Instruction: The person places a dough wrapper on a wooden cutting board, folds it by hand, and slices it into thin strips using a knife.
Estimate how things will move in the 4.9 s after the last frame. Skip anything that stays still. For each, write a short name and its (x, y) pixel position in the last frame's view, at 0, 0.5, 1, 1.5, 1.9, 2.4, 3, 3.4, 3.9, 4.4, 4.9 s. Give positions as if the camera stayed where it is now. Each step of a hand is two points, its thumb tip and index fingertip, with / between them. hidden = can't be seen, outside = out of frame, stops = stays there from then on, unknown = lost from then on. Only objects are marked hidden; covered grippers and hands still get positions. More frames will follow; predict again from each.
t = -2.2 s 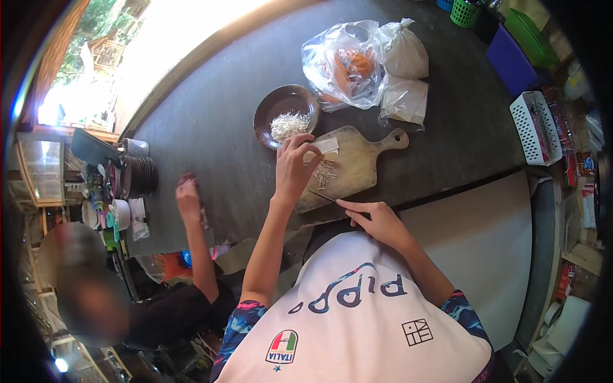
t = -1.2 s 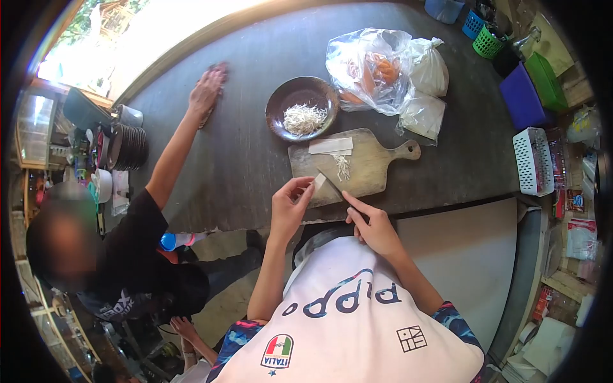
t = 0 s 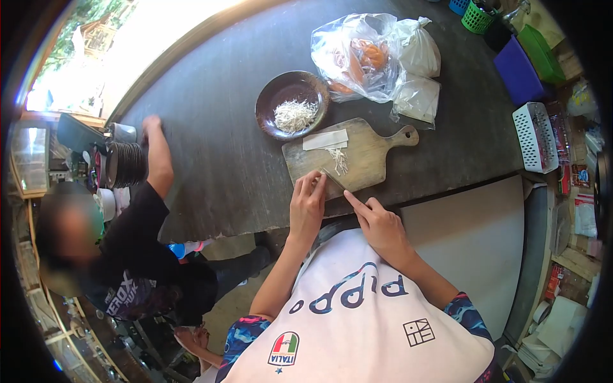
small kitchen knife: (340, 186) (336, 184) (336, 183) (334, 181) (338, 183) (336, 182) (332, 179) (335, 182) (331, 179) (330, 178) (333, 183)
right hand: (358, 215)/(346, 190) (364, 215)/(342, 188) (364, 214)/(341, 187) (362, 212)/(339, 186) (361, 214)/(345, 188) (360, 212)/(341, 186) stops

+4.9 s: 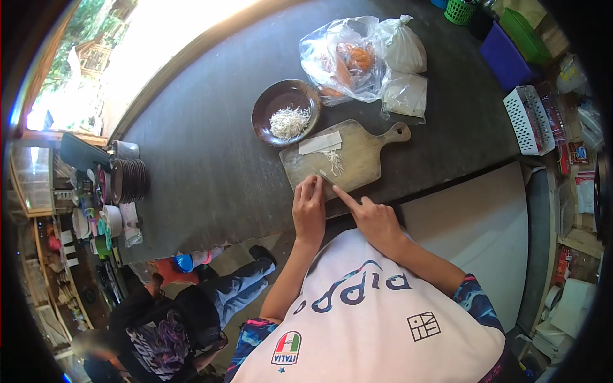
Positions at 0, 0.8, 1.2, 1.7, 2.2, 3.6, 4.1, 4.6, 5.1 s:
right hand: (357, 210)/(335, 186) (356, 209)/(335, 186) (354, 208)/(333, 185) (357, 212)/(335, 188) (358, 214)/(339, 190) (364, 219)/(343, 194) stops

